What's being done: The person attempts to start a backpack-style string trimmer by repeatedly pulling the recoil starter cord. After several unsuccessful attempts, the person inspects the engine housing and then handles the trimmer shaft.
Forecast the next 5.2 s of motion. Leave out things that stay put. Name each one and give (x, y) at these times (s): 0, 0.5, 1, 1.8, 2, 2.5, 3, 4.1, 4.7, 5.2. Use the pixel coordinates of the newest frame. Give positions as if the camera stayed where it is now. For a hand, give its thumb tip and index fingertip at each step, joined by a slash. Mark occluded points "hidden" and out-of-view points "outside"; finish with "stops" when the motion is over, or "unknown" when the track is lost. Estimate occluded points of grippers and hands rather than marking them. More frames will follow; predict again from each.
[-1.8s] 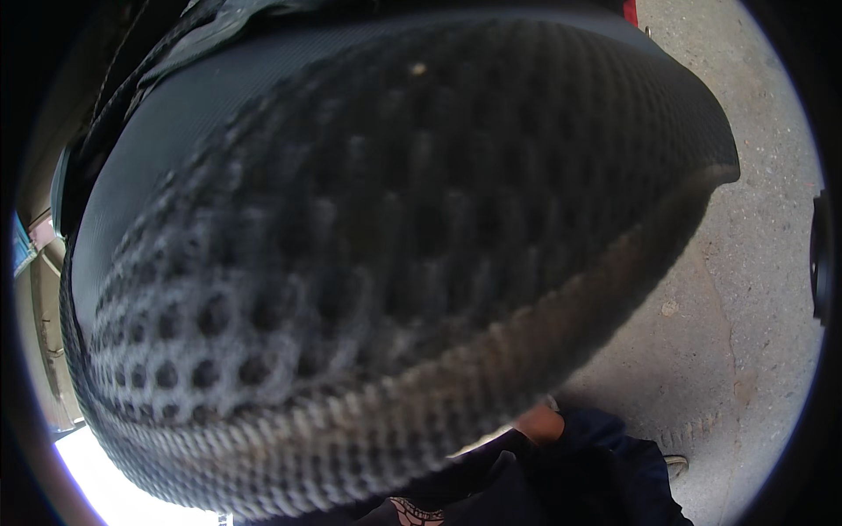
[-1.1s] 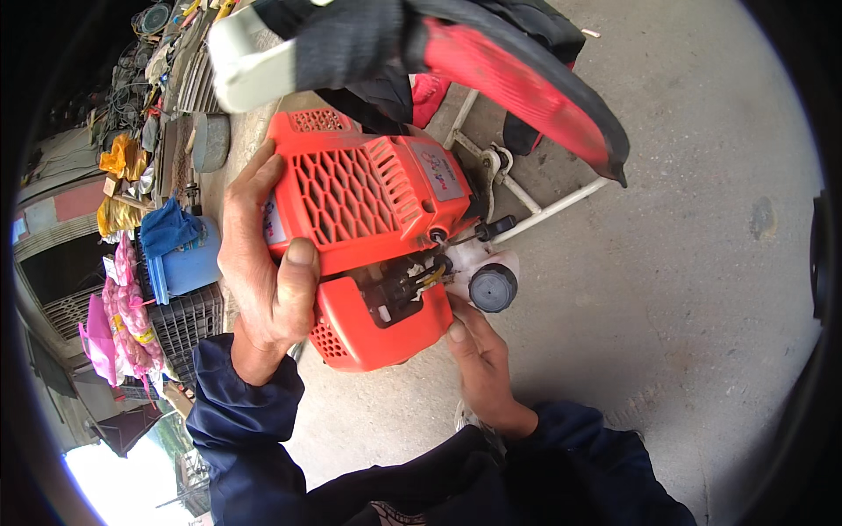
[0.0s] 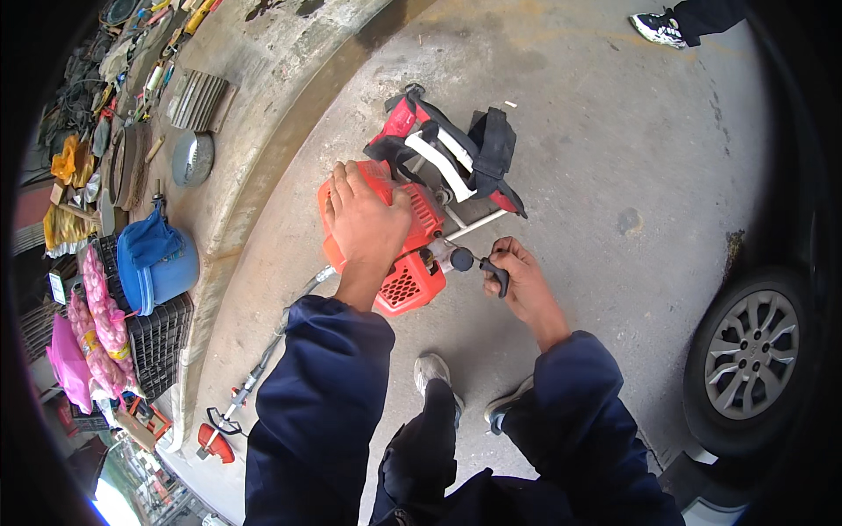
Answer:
black starter cord handle: (496, 275) (497, 327) (529, 392) (445, 255) (494, 371) (500, 357) (475, 346) (442, 261) (525, 452) (488, 355)
left hand: (393, 192)/(346, 162) (394, 205)/(356, 171) (396, 200)/(355, 167) (400, 201)/(357, 169) (402, 203)/(359, 172) (396, 206)/(356, 172) (393, 212)/(353, 177) stops
right hand: (487, 256)/(488, 253) (486, 323)/(485, 327) (520, 365)/(519, 380) (448, 260)/(446, 270) (491, 344)/(485, 364) (488, 338)/(483, 353) (470, 328)/(467, 349) (441, 264)/(440, 269) (520, 448)/(508, 441) (498, 365)/(490, 384)

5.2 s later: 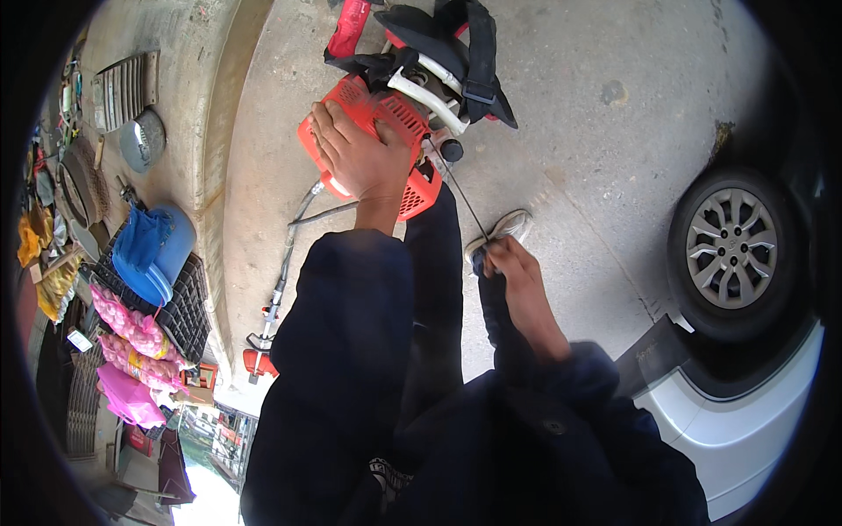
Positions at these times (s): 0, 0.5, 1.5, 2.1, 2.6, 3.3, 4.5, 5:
black starter cord handle: (492, 251) (452, 175) hidden (439, 151) (433, 151) (626, 493) (433, 138) (606, 391)
left hand: (376, 123)/(327, 102) (379, 123)/(328, 102) (376, 114)/(327, 93) (375, 121)/(324, 100) (379, 124)/(327, 103) (383, 115)/(331, 96) (392, 125)/(337, 98) (395, 130)/(371, 94)
right hand: (501, 255)/(496, 271) (458, 177)/(454, 187) (642, 449)/(636, 443) (438, 142)/(434, 155) (435, 144)/(429, 161) (642, 454)/(618, 460) (434, 130)/(429, 143) (590, 354)/(570, 362)

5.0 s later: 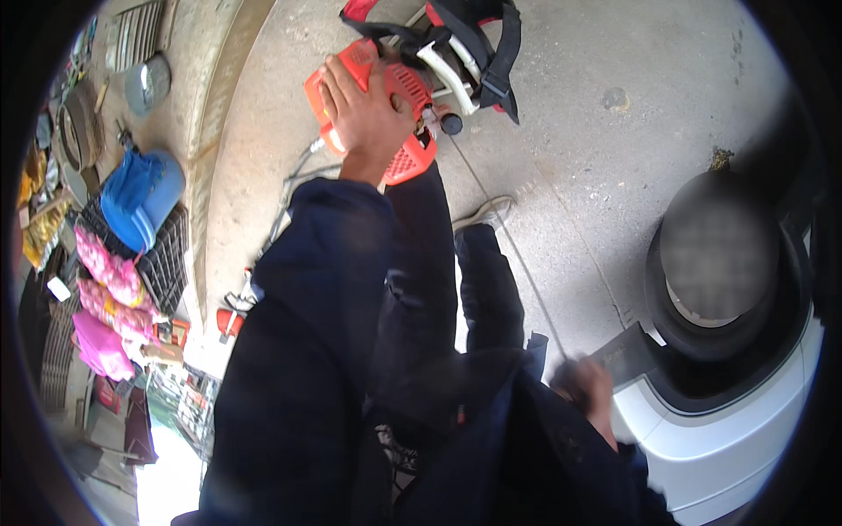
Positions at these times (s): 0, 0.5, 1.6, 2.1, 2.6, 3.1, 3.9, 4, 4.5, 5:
black starter cord handle: (570, 376) (485, 186) (439, 139) (456, 160) (447, 154) (438, 127) (470, 264) (598, 463) (444, 136) (439, 115)
right hand: (557, 336)/(537, 343) (489, 186)/(488, 209) (431, 139)/(439, 139) (451, 150)/(449, 170) (453, 156)/(453, 177) (442, 127)/(439, 139) (503, 273)/(490, 280) (591, 415)/(566, 407) (446, 135)/(445, 143) (437, 108)/(434, 117)

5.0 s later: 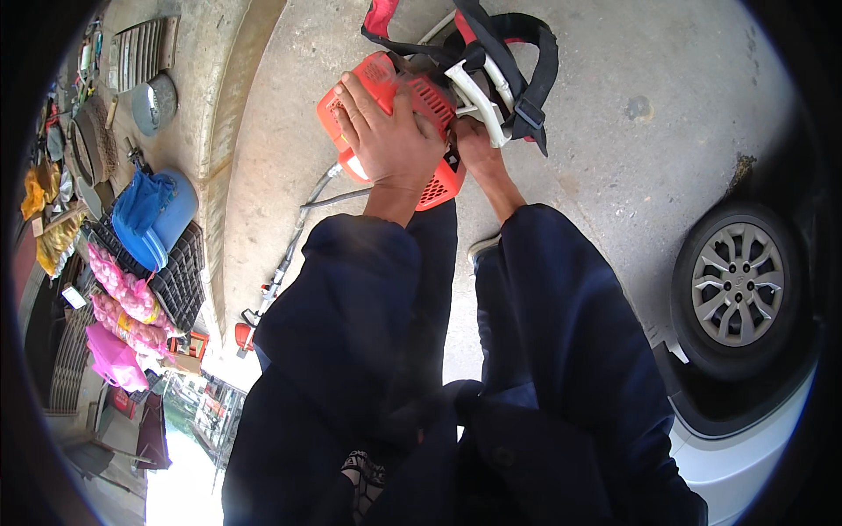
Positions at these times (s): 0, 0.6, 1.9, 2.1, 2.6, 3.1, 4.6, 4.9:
red backpack string trimmer: (400, 125) (415, 139) (399, 123) (397, 120) (394, 105) (393, 107) (408, 107) (404, 109)
black starter cord handle: (458, 133) outside (480, 176) (492, 159) (478, 135) (490, 274) (625, 522) (485, 171)
left hand: (414, 114)/(399, 85) (416, 123)/(404, 92) (422, 121)/(417, 88) (418, 116)/(415, 83) (411, 92)/(401, 63) (412, 101)/(407, 68) stops
right hand: (455, 125)/(452, 136) (649, 481)/(634, 495) (471, 175)/(480, 190) (483, 164)/(492, 173) (473, 121)/(471, 140) (508, 295)/(508, 302) (650, 487)/(630, 496) (490, 159)/(480, 180)

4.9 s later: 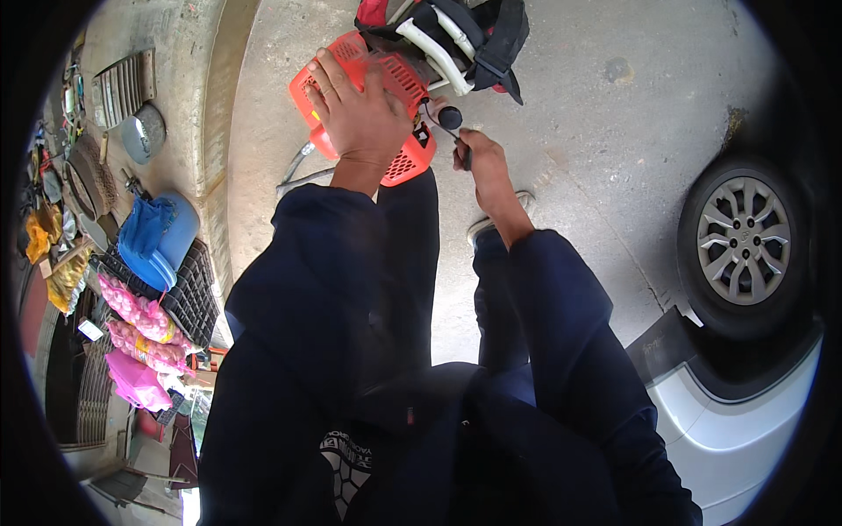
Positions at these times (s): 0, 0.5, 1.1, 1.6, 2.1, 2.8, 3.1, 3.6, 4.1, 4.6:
black starter cord handle: (463, 151) (429, 120) (426, 118) (517, 285) (437, 130) (425, 112) (587, 407) (472, 164) (431, 112) (441, 114)
right hand: (466, 139)/(459, 160) (432, 103)/(426, 119) (432, 107)/(430, 127) (524, 283)/(525, 308) (437, 126)/(437, 141) (415, 113)/(419, 110) (587, 402)/(571, 403) (481, 166)/(478, 187) (427, 108)/(425, 114) (445, 108)/(443, 119)

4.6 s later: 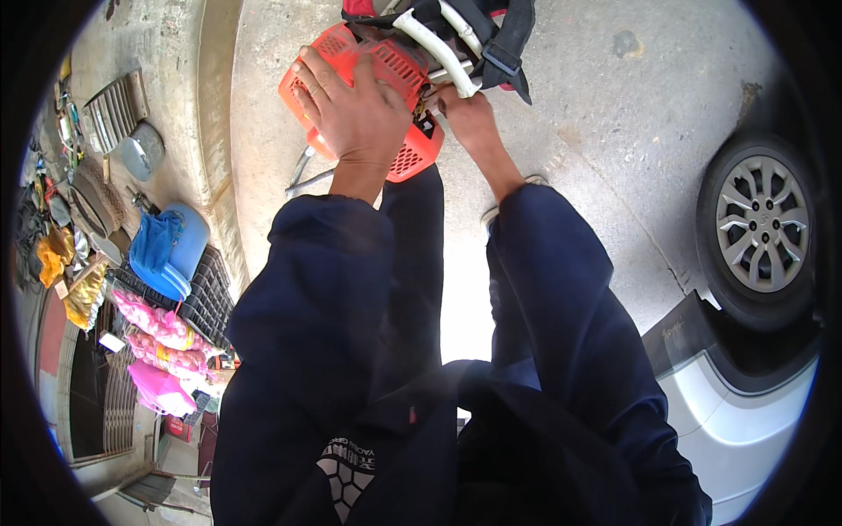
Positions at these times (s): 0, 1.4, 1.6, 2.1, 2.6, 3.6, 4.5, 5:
black starter cord handle: (441, 103) (433, 98) (457, 124) (445, 124) (440, 137) (455, 104) (516, 242) (505, 189)
right hand: (444, 96)/(443, 108) (438, 94)/(435, 106) (456, 117)/(452, 129) (447, 115)/(444, 130) (481, 168)/(484, 172) (443, 90)/(439, 95) (512, 246)/(503, 252) (493, 176)/(493, 197)

